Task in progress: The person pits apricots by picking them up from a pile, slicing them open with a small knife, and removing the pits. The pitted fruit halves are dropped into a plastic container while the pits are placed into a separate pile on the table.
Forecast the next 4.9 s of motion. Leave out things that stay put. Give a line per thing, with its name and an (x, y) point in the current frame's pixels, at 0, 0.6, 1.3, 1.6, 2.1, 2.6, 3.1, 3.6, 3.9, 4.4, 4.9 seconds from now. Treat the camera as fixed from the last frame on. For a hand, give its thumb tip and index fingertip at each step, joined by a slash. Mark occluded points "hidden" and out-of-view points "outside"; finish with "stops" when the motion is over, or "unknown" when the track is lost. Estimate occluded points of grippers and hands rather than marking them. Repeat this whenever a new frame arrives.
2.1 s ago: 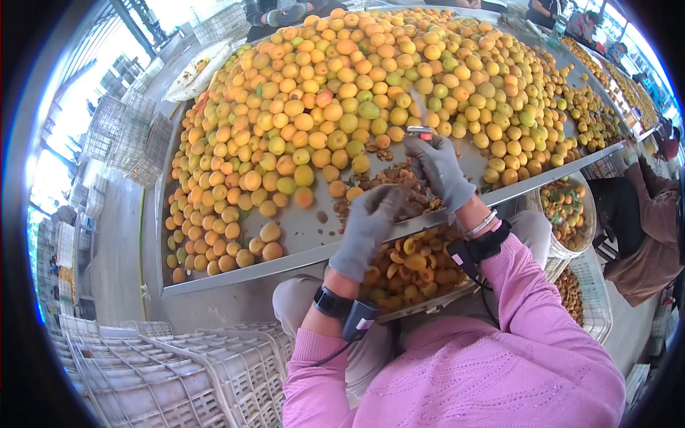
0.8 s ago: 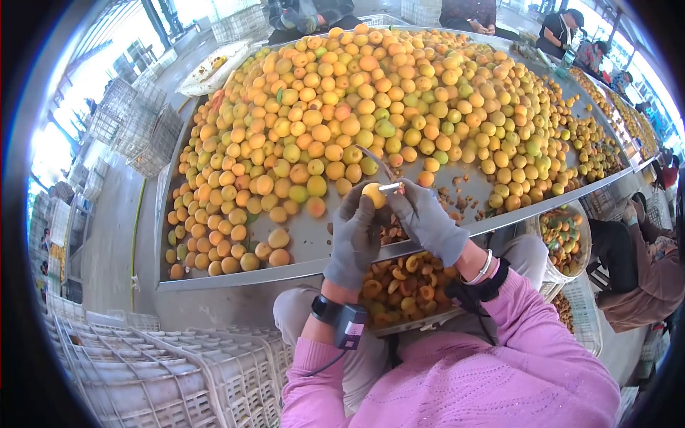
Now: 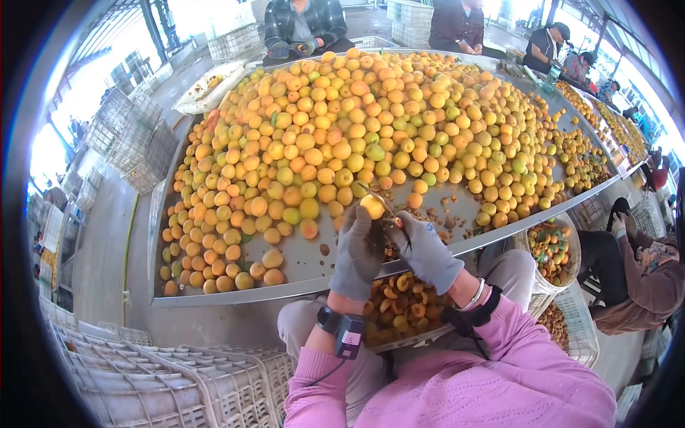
small curved knife with red handle: (391, 214) (406, 234) (419, 238) (417, 247) (424, 253) (430, 193) (434, 201) (436, 188) (446, 213) (450, 225) (460, 175)
yellow-orange apricot: (371, 207) (383, 221) (398, 220) (396, 235) (399, 241) (416, 227) (409, 225) (411, 229) (434, 249) (436, 260) (405, 238)
left hand: (361, 207)/(376, 202) (382, 227)/(391, 208) (394, 221)/(403, 208) (401, 240)/(404, 223) (406, 248)/(410, 227) (425, 234)/(414, 212) (408, 225)/(410, 223) (418, 242)/(416, 232) (434, 252)/(435, 248) (439, 268)/(434, 252) (404, 231)/(413, 228)
right hand: (389, 229)/(394, 224) (401, 247)/(402, 250) (408, 250)/(399, 248) (408, 262)/(402, 259) (419, 265)/(413, 269) (422, 201)/(413, 206) (415, 206)/(416, 213) (409, 213)/(413, 208) (431, 226)/(426, 228) (434, 234)/(434, 237) (439, 174)/(430, 194)

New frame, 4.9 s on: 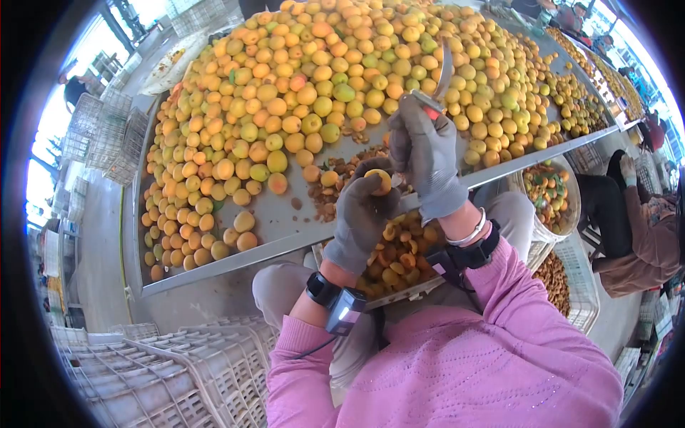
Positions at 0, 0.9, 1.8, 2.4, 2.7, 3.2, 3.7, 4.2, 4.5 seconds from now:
small curved knife with red handle: (433, 101) (370, 90) (336, 105) (415, 77) (392, 99) (328, 126) (337, 128) (382, 143) (371, 154)
yellow-orange apricot: (377, 182) (359, 182) (354, 166) (350, 155) (322, 146) hidden hidden hidden hidden
greenish-yellow apricot: (330, 133) (330, 133) (330, 133) (330, 133) (330, 133) (325, 134) (318, 159) (345, 162) (350, 162)
left hand: (374, 174)/(386, 169) (371, 181)/(358, 160) (332, 156)/(346, 160) (360, 159)/(361, 147) (336, 147)/(334, 132) (357, 194)/(365, 183) (330, 166)/(320, 141) (343, 163)/(351, 144) (330, 158)/(351, 143)
right hand: (406, 101)/(398, 126) (345, 104)/(356, 127) (312, 118)/(318, 135) (396, 80)/(395, 98) (378, 109)/(378, 121) (332, 139)/(330, 125) (326, 149)/(333, 163) (375, 158)/(382, 151) (369, 163)/(365, 173)

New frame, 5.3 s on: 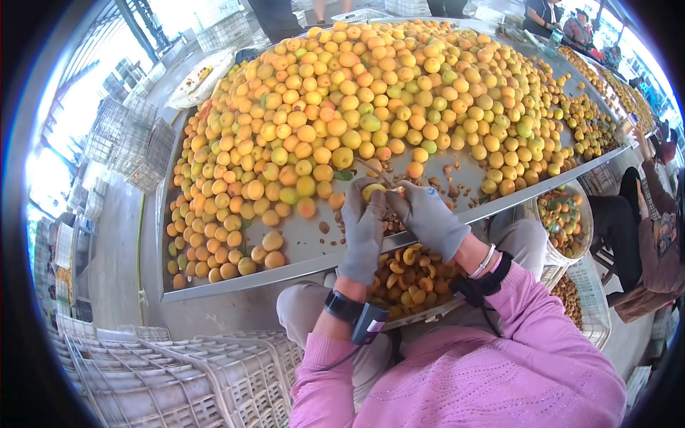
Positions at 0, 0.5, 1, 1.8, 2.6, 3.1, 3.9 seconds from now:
small curved knife with red handle: (393, 186) (397, 202) (401, 222) (416, 215) (419, 224) (432, 176) (443, 164)
greenish-yellow apricot: (374, 194) (371, 190) (379, 210) (396, 202) (387, 224) (419, 207) (421, 206)
left hand: (375, 189)/(376, 183) (355, 190)/(380, 182) (387, 218)/(388, 191) (389, 197)/(402, 194) (399, 227)/(400, 198) (421, 216)/(409, 192) (408, 210)/(417, 209)
right hand: (391, 194)/(399, 198) (390, 213)/(391, 205) (394, 233)/(389, 224) (409, 225)/(405, 236) (413, 239)/(427, 253) (425, 185)/(417, 190) (419, 186)/(425, 191)

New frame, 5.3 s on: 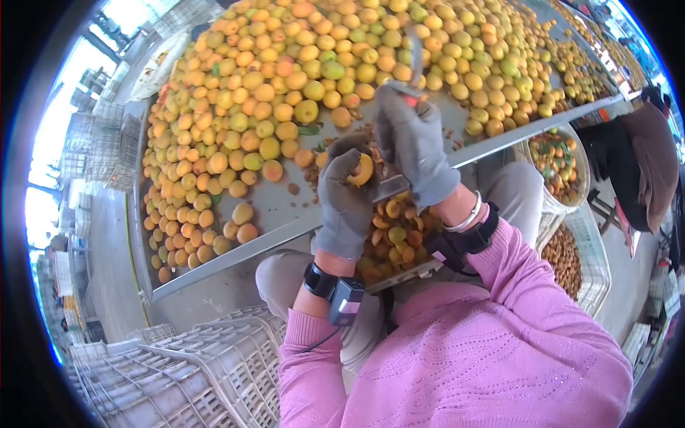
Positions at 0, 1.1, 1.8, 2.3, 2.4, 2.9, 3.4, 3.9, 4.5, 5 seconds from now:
small curved knife with red handle: (410, 88) (409, 56) (342, 103) (262, 165) (253, 154) (289, 141) (311, 137) (329, 142) (350, 161) (362, 171)
greenish-yellow apricot: (361, 169) (345, 152) hidden hidden hidden hidden hidden hidden hidden hidden
orange apricot with red blush: (272, 171) (272, 171) (272, 171) (264, 175) (249, 171) (274, 160) (296, 156) (310, 160) (318, 153) (323, 163)
left hand: (354, 153)/(362, 143) (353, 137)/(354, 130) (383, 183)/(389, 179) (211, 193)/(222, 184) (211, 189)/(221, 178) (250, 160)/(278, 145) (277, 152)/(300, 142) (300, 149)/(311, 143) (295, 152)/(327, 139) (316, 163)/(331, 141)
right hand: (379, 95)/(374, 116) (383, 59)/(385, 81) (334, 120)/(337, 125) (269, 176)/(268, 163) (255, 170)/(258, 161) (288, 149)/(299, 163) (309, 148)/(315, 161) (324, 150)/(332, 161) (338, 171)/(343, 171) (354, 186)/(355, 183)

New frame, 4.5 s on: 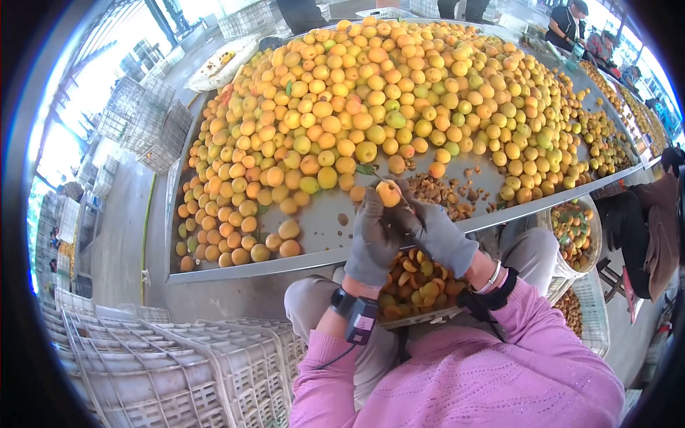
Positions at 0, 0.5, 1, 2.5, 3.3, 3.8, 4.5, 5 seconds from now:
small curved knife with red handle: (408, 205) (419, 217) (429, 214) (445, 231) (436, 182) (467, 192) (479, 162) (429, 140)
orange apricot with red blush: (387, 194) (397, 203) (410, 196) (418, 229) (445, 229) (458, 229) (434, 213) (419, 220)
left hand: (369, 188)/(395, 183) (396, 202)/(403, 186) (400, 196)/(409, 182) (424, 235)/(428, 216) (418, 204)/(421, 200) (452, 234)/(449, 225) (440, 216)/(439, 202) (408, 195)/(421, 199)
right hand: (398, 212)/(399, 213) (412, 227)/(409, 225) (421, 222)/(414, 222) (441, 246)/(439, 253) (423, 189)/(429, 194) (451, 205)/(449, 210) (457, 168)/(454, 184) (408, 142)/(408, 157)

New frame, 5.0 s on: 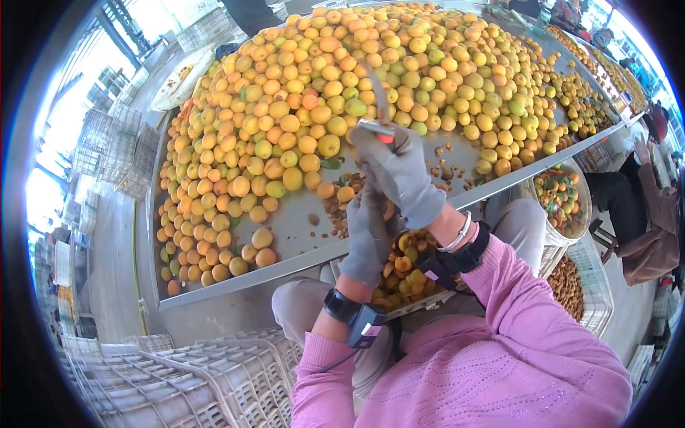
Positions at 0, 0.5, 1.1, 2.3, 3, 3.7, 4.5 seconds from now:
small curved knife with red handle: (381, 125) (411, 98) (391, 128) (343, 163) (347, 175) (358, 194) (367, 201)
orange apricot with red blush: (387, 211) (369, 191) hidden hidden hidden hidden hidden
large yellow apricot: (329, 146) (329, 146) (329, 146) (338, 180) (337, 185) (337, 187) (346, 186)
left hand: (373, 186)/(388, 188) (372, 185)/(373, 176) (411, 206)/(413, 205) (305, 169)/(329, 161) (322, 176)/(327, 170) (298, 187)/(334, 172) (328, 186)/(335, 164)
right hand: (357, 131)/(361, 146) (386, 104)/(391, 128) (382, 142)/(385, 143) (349, 171)/(357, 178) (343, 184)/(349, 185) (359, 209)/(363, 197) (368, 214)/(366, 199)

